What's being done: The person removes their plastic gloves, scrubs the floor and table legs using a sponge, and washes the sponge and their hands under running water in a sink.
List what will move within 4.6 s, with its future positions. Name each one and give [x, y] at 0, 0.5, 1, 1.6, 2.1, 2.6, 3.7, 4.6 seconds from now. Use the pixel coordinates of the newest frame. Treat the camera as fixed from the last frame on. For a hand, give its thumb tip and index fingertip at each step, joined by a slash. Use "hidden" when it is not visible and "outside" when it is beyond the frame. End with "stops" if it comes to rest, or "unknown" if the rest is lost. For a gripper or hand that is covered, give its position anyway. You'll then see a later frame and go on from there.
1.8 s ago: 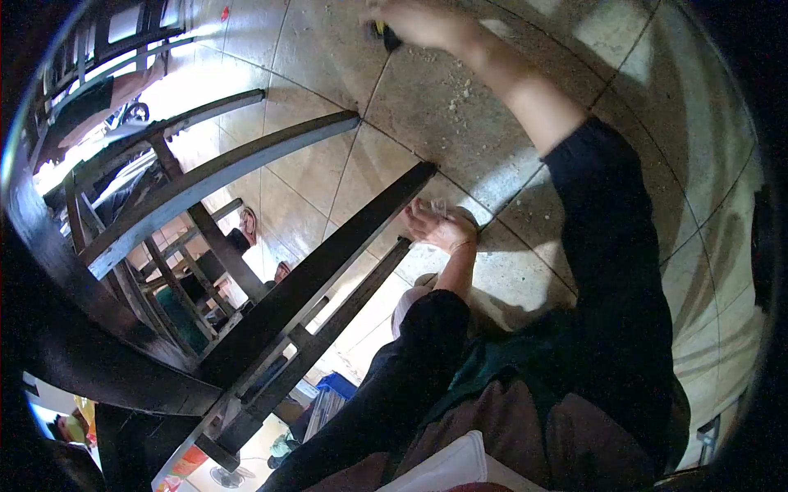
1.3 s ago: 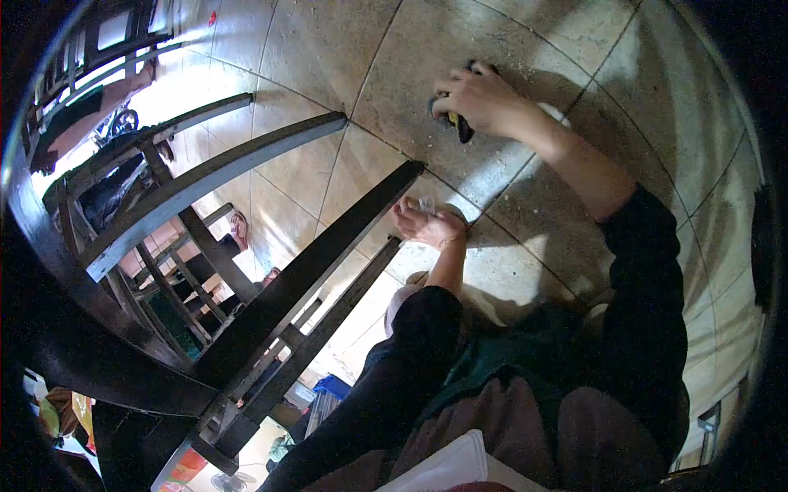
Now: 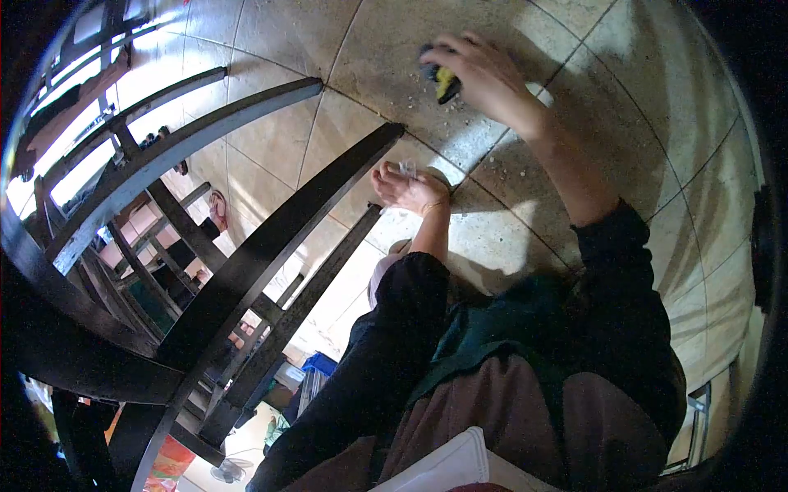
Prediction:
gray and yellow sponge cloth: [442, 76] [403, 111] [437, 118] [379, 74] [482, 102] [527, 130] [616, 127] [671, 199]
right hand: [460, 68]/[429, 54] [403, 107]/[396, 115] [430, 111]/[417, 119] [372, 96]/[366, 98] [499, 105]/[472, 98] [543, 124]/[521, 109] [624, 132]/[612, 105] [667, 212]/[674, 183]

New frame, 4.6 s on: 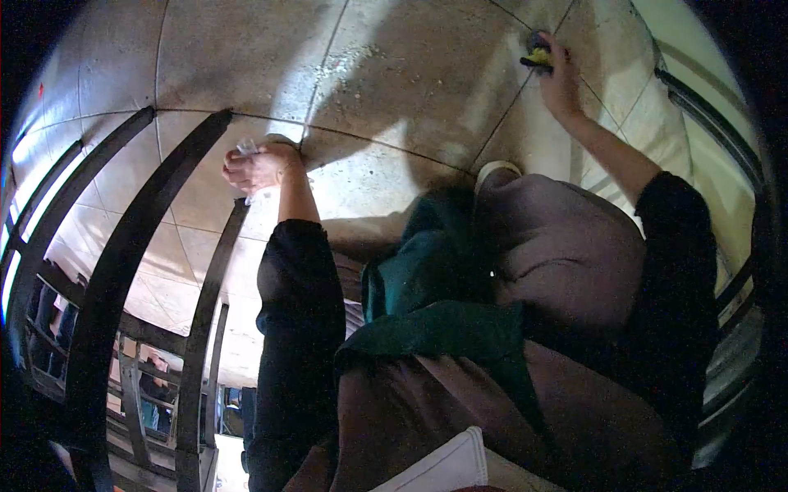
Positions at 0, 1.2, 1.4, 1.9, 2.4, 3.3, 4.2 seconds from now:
gray and yellow sponge cloth: [538, 53] [536, 90] [596, 105] [534, 45] [491, 54] [332, 177] [275, 139]
crumpled clear plastic gloves: [248, 150] [235, 164] [241, 170] [244, 171] [246, 175] [301, 202] [311, 203]
left hand: [258, 150]/[230, 155] [249, 157]/[232, 153] [251, 164]/[242, 153] [250, 165]/[239, 152] [251, 171]/[243, 160] [303, 204]/[288, 194] [309, 206]/[295, 197]
right hand: [541, 69]/[533, 35] [539, 93]/[549, 72] [592, 105]/[609, 98] [537, 56]/[543, 33] [494, 63]/[495, 38] [338, 165]/[314, 171] [284, 131]/[262, 140]

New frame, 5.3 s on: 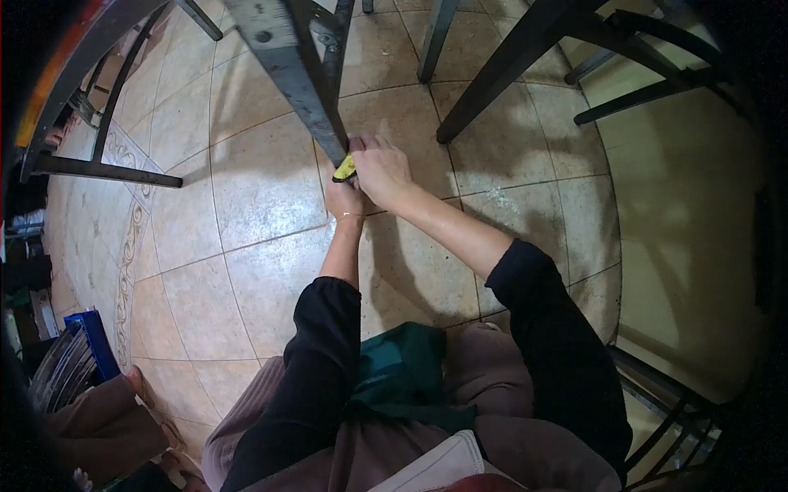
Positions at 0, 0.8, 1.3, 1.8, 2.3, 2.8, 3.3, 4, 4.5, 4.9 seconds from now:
gray and yellow sponge cloth: [346, 167] [364, 79] [378, 36] [375, 104] [471, 190] [527, 203] [524, 169] [525, 197] [510, 202] [497, 207]
crumpled clear plastic gloves: hidden [340, 188] [342, 190] [340, 190] [336, 188] [344, 190] [405, 241] stops
left hand: [356, 170]/[344, 158] [341, 188]/[323, 184] [342, 188]/[329, 188] [341, 193]/[318, 187] [342, 186]/[325, 181] [349, 197]/[331, 177] [422, 248]/[409, 231] [424, 251]/[423, 235] stops
right hand: [359, 160]/[357, 140] [371, 90]/[370, 69] [386, 21]/[390, 17] [375, 104]/[366, 97] [479, 190]/[467, 184] [540, 205]/[525, 198] [531, 178]/[519, 162] [529, 199]/[514, 187] [513, 206]/[509, 188] [488, 213]/[495, 193]

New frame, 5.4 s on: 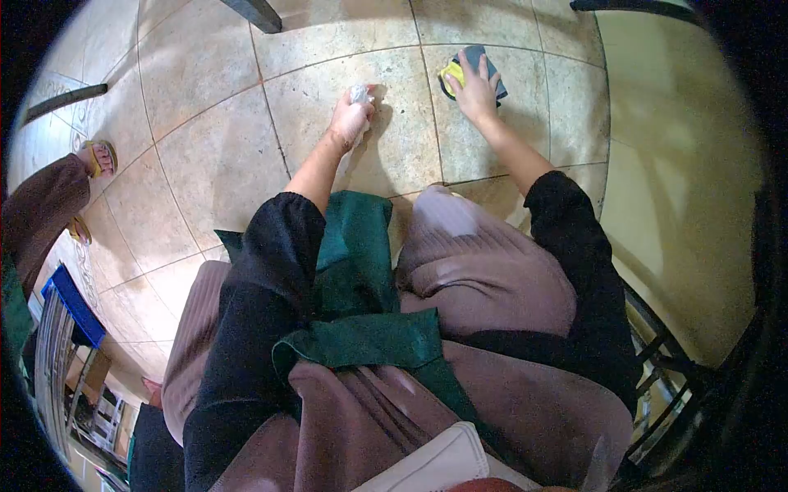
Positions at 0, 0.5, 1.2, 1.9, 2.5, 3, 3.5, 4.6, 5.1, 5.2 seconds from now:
gray and yellow sponge cloth: [469, 74] [474, 77] [467, 102] [475, 104] [473, 103] [466, 106] [456, 103] [450, 102] [471, 120] [459, 117]
crumpled clear plastic gloves: [359, 97] [358, 96] [361, 94] [439, 137] [444, 129] [439, 126] [439, 103] [375, 133] [374, 139] [371, 139]
left hand: [371, 109]/[377, 89] [369, 109]/[376, 89] [372, 105]/[376, 92] [457, 115]/[458, 112] [461, 103]/[457, 98] [457, 103]/[454, 98] [447, 105]/[446, 101] [371, 102]/[378, 97] stops
right hand: [453, 73]/[465, 53] [482, 94]/[468, 75] [468, 100]/[463, 86] [479, 101]/[479, 83] [473, 102]/[474, 80] [465, 108]/[467, 86] [461, 102]/[456, 83] [465, 110]/[453, 97] [476, 121]/[482, 107] [463, 119]/[469, 106]

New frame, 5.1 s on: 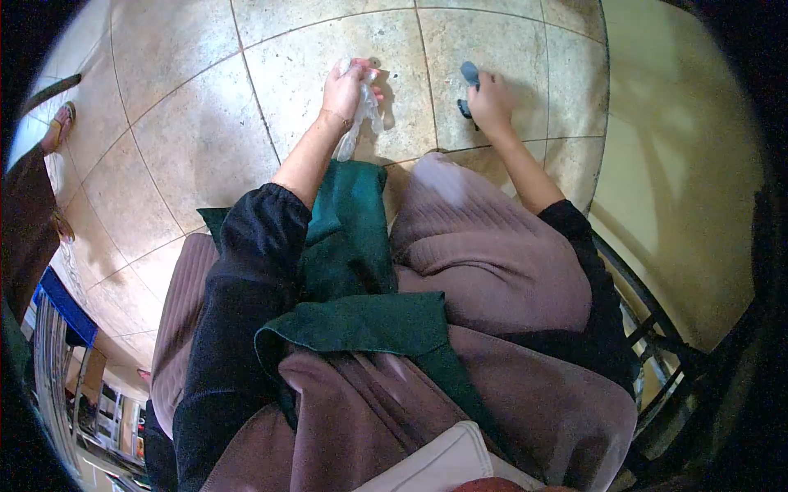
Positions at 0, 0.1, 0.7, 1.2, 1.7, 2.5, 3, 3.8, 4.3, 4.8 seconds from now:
gray and yellow sponge cloth: [469, 86] [456, 83] [378, 81] [411, 94] [452, 71] [351, 61] [188, 138] hidden hidden outside
crumpled clear plastic gloves: [364, 105] [362, 105] [313, 90] [185, 100] [118, 348] [94, 224] [160, 326] outside outside hidden
left hand: [361, 69]/[369, 65] [358, 69]/[366, 65] [306, 56]/[309, 48] [174, 64]/[186, 53] [70, 303]/[78, 268] [97, 241]/[93, 202] [207, 328]/[197, 295] outside outside outside
right hand: [474, 87]/[480, 74] [461, 85]/[467, 72] [384, 96]/[380, 74] [418, 110]/[412, 102] [447, 62]/[445, 54] [331, 49]/[331, 50] [162, 113]/[173, 106] unknown

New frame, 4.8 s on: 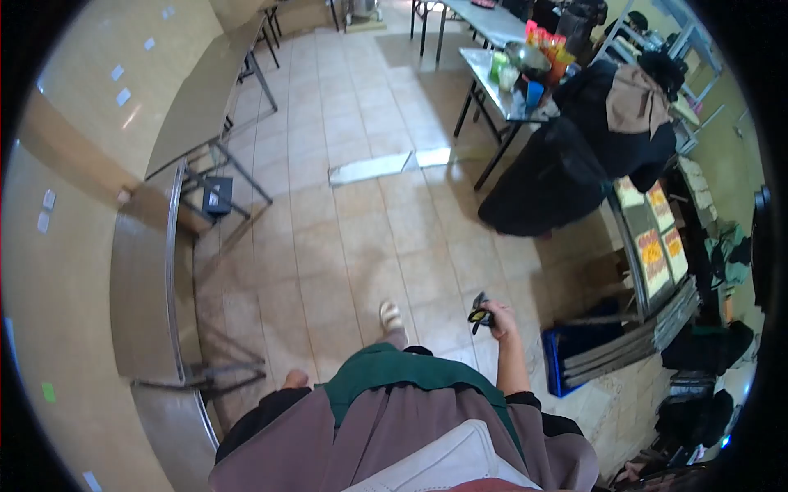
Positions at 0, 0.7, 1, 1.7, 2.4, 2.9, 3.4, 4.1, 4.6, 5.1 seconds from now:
gray and yellow sponge cloth: [480, 314] [391, 98] [360, 53] [333, 13] outside outside outside outside [236, 3] [219, 11]
crumpled clear plastic gloves: hidden hidden hidden hidden hidden [289, 8] [274, 13] [255, 19] [227, 22] [206, 29]
left hand: [304, 371]/[302, 368] [291, 185]/[290, 188] [319, 118]/[317, 123] [284, 51]/[281, 55] [287, 16]/[284, 19] [285, 6]/[285, 7] [271, 6]/[272, 8] [247, 21]/[248, 21] [218, 24]/[219, 24] [202, 30]/[203, 31]
right hand: [484, 304]/[483, 303] [389, 92]/[389, 95] [359, 49]/[360, 51] [333, 11]/[333, 13] outside outside outside outside [236, 2]/[236, 4] [218, 11]/[218, 11]

